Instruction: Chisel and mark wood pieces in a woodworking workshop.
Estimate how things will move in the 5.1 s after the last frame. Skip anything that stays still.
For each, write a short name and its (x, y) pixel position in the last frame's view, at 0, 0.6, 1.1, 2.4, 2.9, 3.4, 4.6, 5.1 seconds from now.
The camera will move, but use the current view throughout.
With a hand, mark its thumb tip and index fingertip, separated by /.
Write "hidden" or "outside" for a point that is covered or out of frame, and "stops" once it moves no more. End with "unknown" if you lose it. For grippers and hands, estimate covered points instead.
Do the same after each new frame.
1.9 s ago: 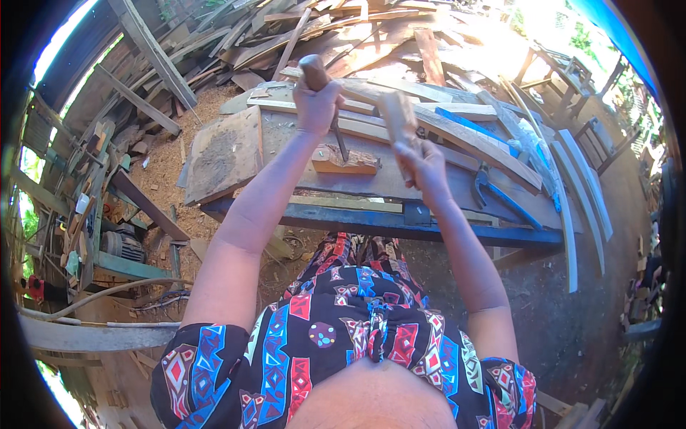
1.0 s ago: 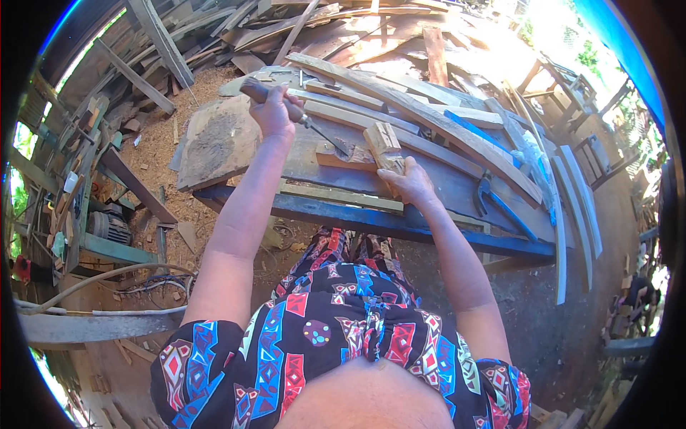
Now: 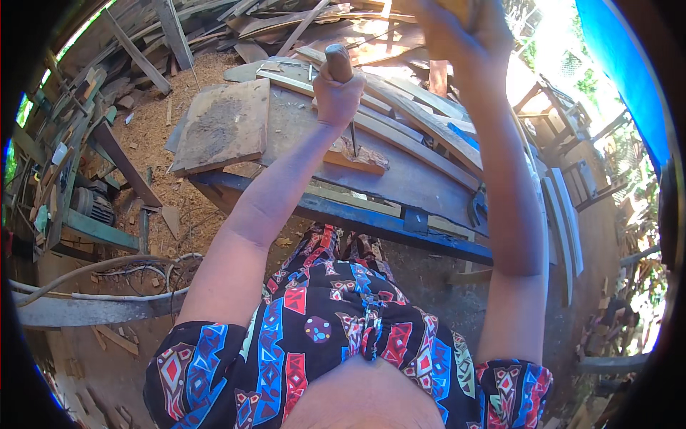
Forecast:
wooden-handled chisel: (344, 97) (352, 98) (345, 97) (382, 99) (397, 110) (410, 120) (305, 103) (321, 97)
wooden hand plane body: (461, 13) (350, 33) (398, 56) (390, 156) (482, 95) (469, 105) (390, 161) (391, 162)
left hand: (361, 73)/(350, 73) (370, 76)/(362, 73) (360, 75)/(351, 72) (409, 95)/(400, 91) (426, 113)/(421, 99) (433, 123)/(426, 110) (304, 70)/(292, 73) (333, 70)/(321, 69)
right hand: (399, 15)/(414, 6) (365, 53)/(379, 35) (387, 92)/(398, 90) (383, 175)/(396, 177) (478, 130)/(487, 125) (477, 145)/(487, 134) (380, 185)/(399, 186) (383, 187)/(402, 187)

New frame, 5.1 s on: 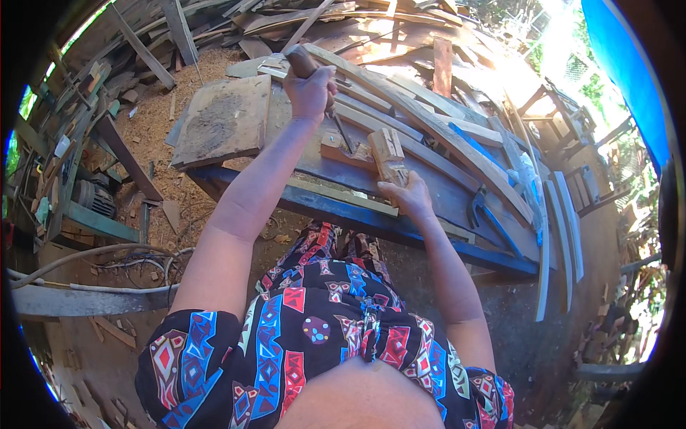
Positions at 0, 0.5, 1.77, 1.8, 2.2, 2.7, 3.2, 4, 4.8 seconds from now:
wooden-handled chisel: (319, 94) (338, 90) (336, 91) (333, 91) (311, 100) (425, 133) (423, 152) hidden (315, 130)
wooden hand plane body: (390, 161) (428, 23) (406, 91) (398, 106) (409, 164) (422, 176) (422, 181) (405, 165) (411, 165)
left hand: (331, 67)/(319, 67) (358, 71)/(349, 74) (356, 73)/(349, 71) (349, 73)/(342, 71) (320, 77)/(310, 77) (440, 140)/(440, 125) (425, 170)/(429, 150) (290, 157)/(305, 147) (368, 378)/(370, 397)
right hand: (381, 185)/(401, 186) (418, 47)/(426, 46) (404, 107)/(414, 113) (400, 123)/(410, 130) (409, 186)/(426, 179) (414, 186)/(435, 170) (415, 185)/(436, 172) (403, 186)/(422, 175) (406, 186)/(428, 175)

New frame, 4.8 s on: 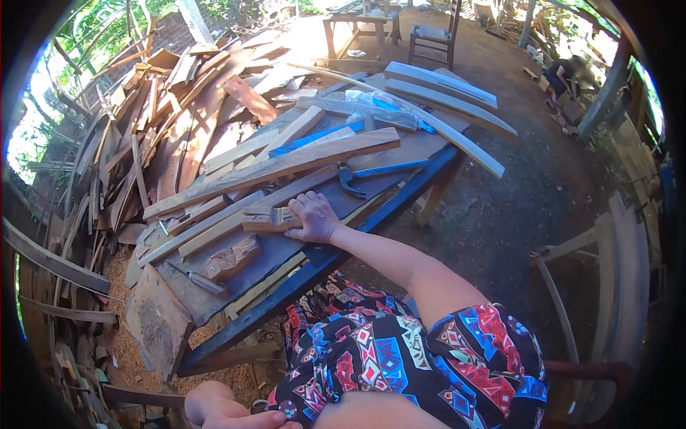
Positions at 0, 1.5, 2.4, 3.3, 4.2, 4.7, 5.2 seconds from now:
left hand: outside (317, 407)/(350, 416) (361, 362)/(375, 340) (239, 284)/(209, 252) (229, 276)/(213, 266) (226, 273)/(209, 265) (239, 269)/(216, 260)

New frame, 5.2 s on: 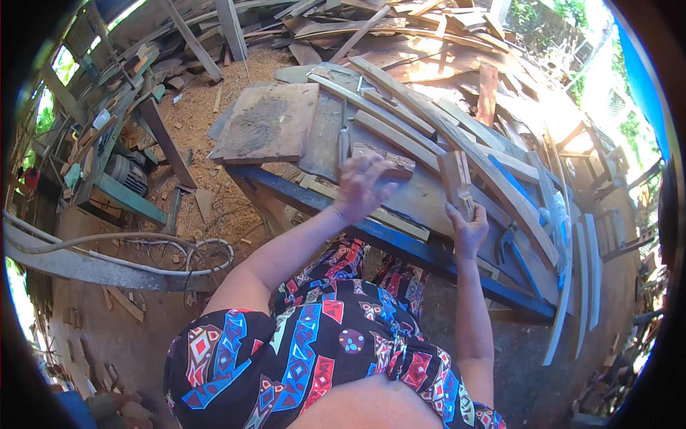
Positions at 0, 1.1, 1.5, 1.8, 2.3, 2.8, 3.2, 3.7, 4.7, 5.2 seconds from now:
wooden hand plane body: (458, 184) (290, 125) (268, 125) (278, 124) stops
long thick curved plank: (472, 150) (472, 150) (472, 150) (472, 150) (472, 150) (472, 150) (472, 150) (469, 150) (399, 134) (384, 127)
blue-handled claw hammer: (518, 257) (518, 257) (518, 257) (518, 257) (518, 257) (541, 273) (546, 268) stops
left hand: (394, 185)/(391, 159) (287, 108)/(278, 111) (263, 117)/(254, 105) (355, 170)/(361, 141) (364, 180)/(370, 153) (361, 182)/(366, 156) (366, 185)/(369, 156) (413, 210)/(418, 175) (398, 118)/(404, 120) (365, 105)/(369, 116)
right hand: (447, 208)/(463, 203) (439, 231)/(461, 216) (434, 227)/(455, 214) (452, 231)/(470, 220) (514, 273)/(529, 268) (537, 278)/(543, 278) (557, 249)/(571, 240) (528, 271)/(544, 255) (469, 247)/(492, 221) (447, 194)/(462, 174)

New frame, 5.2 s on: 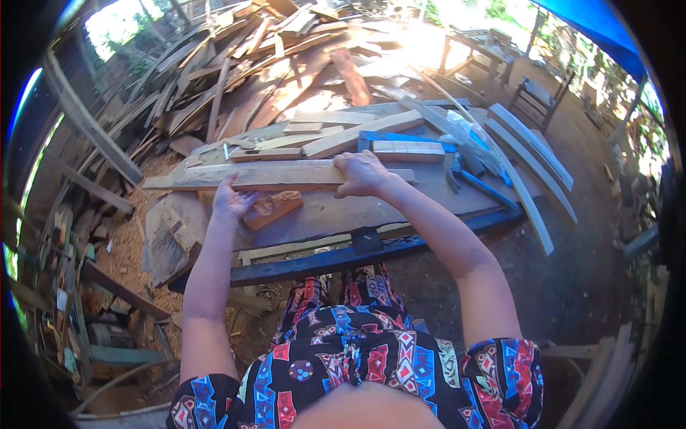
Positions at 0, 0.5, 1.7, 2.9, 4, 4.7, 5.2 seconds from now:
long thick curved plank: (263, 176) (267, 174) (277, 172) (277, 172) (257, 175) (250, 145) (275, 130)
thin curved split slat: (501, 156) (501, 156) (507, 150) (305, 201) (140, 262) (136, 275) (145, 284)
left hand: (234, 171)/(246, 176) (278, 191)/(257, 167) (279, 195)/(259, 169) (128, 166)/(151, 132) (54, 266)/(71, 247) (53, 270)/(72, 242) (52, 273)/(69, 251)
right hand: (339, 195)/(342, 169) (351, 184)/(347, 161) (542, 224)/(553, 214) (388, 244)/(386, 209) (358, 190)/(360, 152) (351, 133)/(346, 110) (383, 133)/(378, 112)

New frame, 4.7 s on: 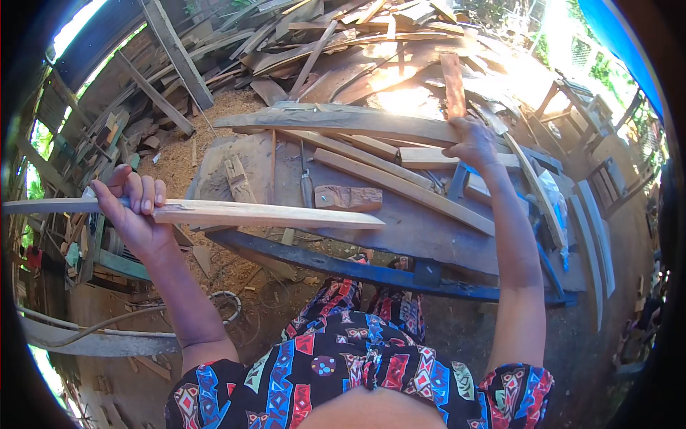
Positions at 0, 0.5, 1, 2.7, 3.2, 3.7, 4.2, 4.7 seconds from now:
long thick curved plank: (348, 121) (376, 115) (401, 121) (419, 126) stops
thin curved split slat: (188, 211) (195, 217) (201, 208) (277, 105) (299, 93) (343, 56) (344, 59) (364, 59)
hand saw with wrapped handle: hidden hidden hidden (566, 245) (565, 240) (568, 198) (391, 233) (375, 252)
left hand: (94, 183)/(126, 162) (93, 184)/(119, 167) (91, 176)/(115, 152) (158, 16)/(183, 3) outside outside outside outside
right hand: (450, 153)/(454, 127) (476, 162)/(479, 140) (499, 176)/(498, 147) (567, 247)/(575, 244) (565, 247)/(571, 249) (533, 240)/(541, 228) (422, 261)/(432, 237) (412, 264)/(423, 241)

